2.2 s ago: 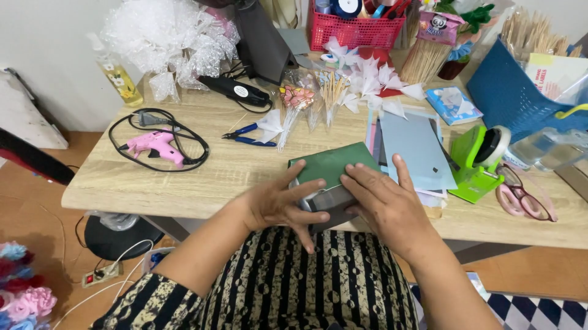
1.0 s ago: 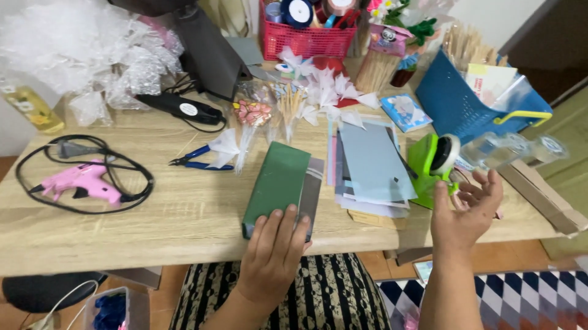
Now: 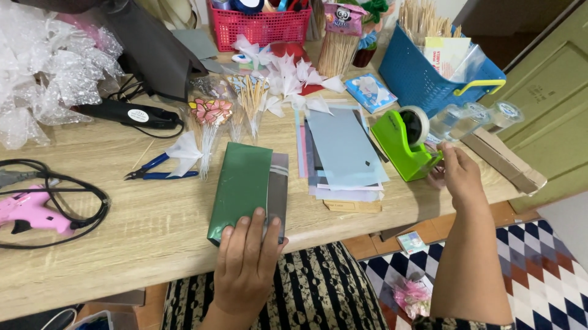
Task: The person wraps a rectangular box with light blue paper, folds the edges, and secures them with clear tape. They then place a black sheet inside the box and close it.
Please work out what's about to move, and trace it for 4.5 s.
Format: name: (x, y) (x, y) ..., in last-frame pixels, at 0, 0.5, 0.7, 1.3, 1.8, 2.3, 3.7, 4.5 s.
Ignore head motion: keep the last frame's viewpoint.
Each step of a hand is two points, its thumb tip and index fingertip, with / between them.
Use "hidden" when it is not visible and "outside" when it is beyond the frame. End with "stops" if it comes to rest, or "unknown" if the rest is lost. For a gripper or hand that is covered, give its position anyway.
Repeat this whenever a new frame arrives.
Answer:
green paper-covered box: (250, 194) (251, 195) (251, 195) (257, 192) (259, 188) (259, 186) (244, 189) (248, 195)
left hand: (288, 240)/(277, 221) (288, 239)/(278, 221) (288, 238)/(279, 221) (275, 227)/(283, 222) (290, 232)/(283, 221) (293, 238)/(282, 219) (283, 232)/(271, 217) (301, 280)/(259, 285)
right hand: (447, 144)/(435, 150) (431, 145)/(437, 155) (445, 146)/(448, 153) (452, 146)/(451, 152) (284, 157)/(283, 154) (274, 163)/(287, 117) (439, 146)/(439, 154) (385, 165)/(381, 161)

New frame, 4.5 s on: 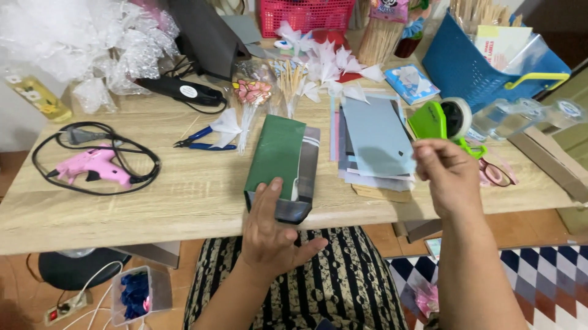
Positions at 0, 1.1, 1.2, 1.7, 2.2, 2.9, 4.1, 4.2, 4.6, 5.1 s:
green paper-covered box: (282, 167) (287, 165) (287, 163) (280, 164) (279, 169) (281, 174) (248, 191) (251, 189) (255, 191) (256, 191)
light blue paper sheet: (379, 137) (379, 137) (379, 137) (377, 134) (378, 127) (314, 193) (247, 175) (246, 179) (218, 194) (201, 193)
left hand: (326, 245)/(289, 235) (323, 247)/(305, 227) (312, 246)/(280, 234) (302, 204)/(245, 181) (294, 220)/(227, 175) (302, 191)/(285, 135) (228, 197)/(208, 182) (237, 199)/(207, 183) (196, 214)/(200, 183) (176, 243)/(185, 194)
right hand: (422, 149)/(417, 145) (333, 181)/(333, 148) (334, 198)/(333, 161) (371, 171)/(375, 177) (449, 151)/(451, 142) (367, 232)/(360, 229) (298, 243)/(317, 196) (289, 236)/(302, 194) (279, 245)/(290, 194) (286, 248)/(307, 190)

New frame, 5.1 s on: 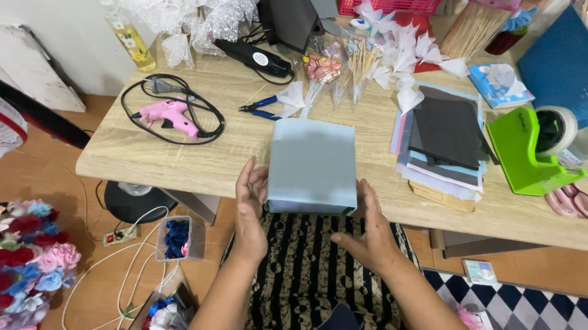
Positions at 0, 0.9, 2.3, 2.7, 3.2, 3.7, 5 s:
green paper-covered box: (312, 172) (314, 177) (327, 192) (328, 195) (327, 195) (329, 195) (344, 160)
light blue paper sheet: (312, 163) (323, 167) (323, 182) (324, 184) (323, 185) (326, 186) (346, 197)
left hand: (241, 207)/(250, 161) (244, 186)/(259, 142) (246, 181)/(279, 146) (247, 182)/(279, 148) (247, 181)/(278, 149) (252, 180)/(280, 150) (228, 167)/(282, 134)
right hand: (332, 235)/(366, 182) (436, 225)/(462, 157) (401, 193)/(382, 160) (402, 192)/(381, 162) (402, 192)/(381, 162) (405, 191)/(382, 162) (400, 196)/(393, 164)

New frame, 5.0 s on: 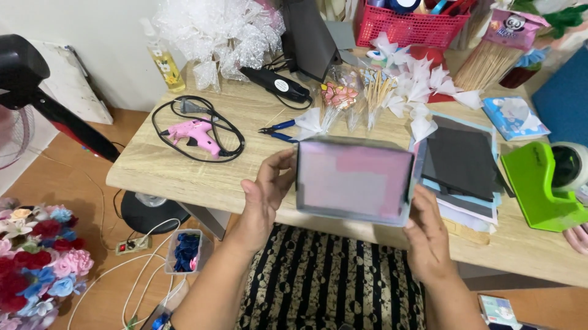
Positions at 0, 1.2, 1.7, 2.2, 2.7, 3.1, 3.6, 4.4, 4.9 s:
green paper-covered box: (354, 182) (340, 183) (340, 181) (342, 181) stops
light blue paper sheet: (354, 218) (312, 229) (323, 226) (335, 224) (335, 224) (336, 224) (340, 223) (354, 217) (356, 216)
left hand: (245, 184)/(296, 154) (349, 228)/(314, 159) (344, 228)/(336, 151) (343, 218)/(336, 150) (344, 216)/(337, 150) (346, 218)/(338, 150) (344, 219)/(339, 151) (350, 228)/(350, 153) (356, 222)/(346, 155)
right hand: (408, 220)/(401, 188) (346, 233)/(343, 223) (354, 221)/(350, 216) (357, 217)/(359, 214) (354, 212)/(361, 209) (355, 212)/(363, 211) (365, 211)/(368, 216) (369, 210)/(374, 191) (367, 208)/(371, 197)

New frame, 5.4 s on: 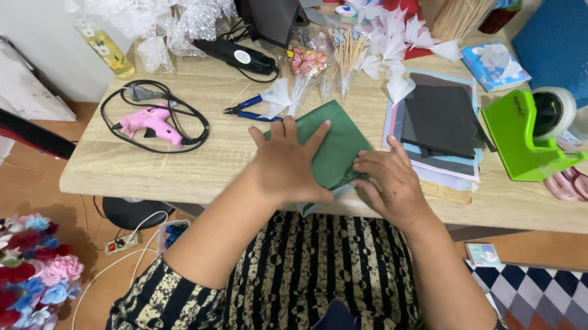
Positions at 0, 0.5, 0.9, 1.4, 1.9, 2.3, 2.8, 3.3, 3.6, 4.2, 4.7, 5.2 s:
right hand: (351, 181)/(356, 165) (579, 166)/outside (587, 139)/(586, 152) (564, 140)/(566, 153) (571, 165)/(578, 173) (502, 169)/(500, 170) (355, 187)/(358, 181) (357, 176)/(383, 169) (353, 178)/(383, 169) outside (567, 142)/(564, 155) (577, 166)/(577, 169)

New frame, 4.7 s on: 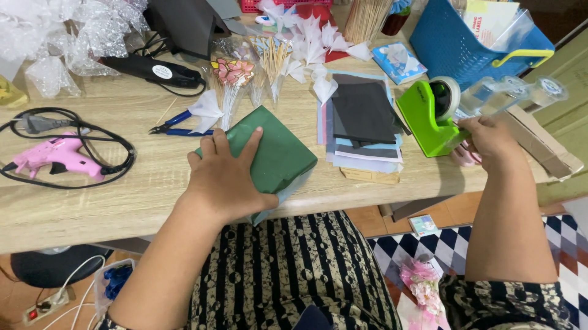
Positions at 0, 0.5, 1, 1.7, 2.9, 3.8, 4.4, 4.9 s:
green paper-covered box: (263, 158) (263, 158) (265, 158) (266, 157) (283, 157) (272, 160) (259, 157) (259, 153)
light blue paper sheet: (289, 189) (290, 189) (292, 187) (285, 190) (277, 126) (268, 146) (251, 147) (252, 144)
left hand: (280, 200)/(259, 129) (280, 200)/(259, 129) (285, 197)/(255, 131) (288, 195)/(256, 129) (263, 186)/(311, 161) (267, 199)/(262, 182) (264, 201)/(255, 190) (265, 194)/(254, 189)
right hand: (460, 120)/(460, 131) (471, 138)/(471, 140) (405, 157)/(409, 161) (287, 190)/(305, 175) (325, 175)/(354, 150) (305, 177)/(298, 158) (328, 163)/(341, 133) (460, 115)/(462, 126)

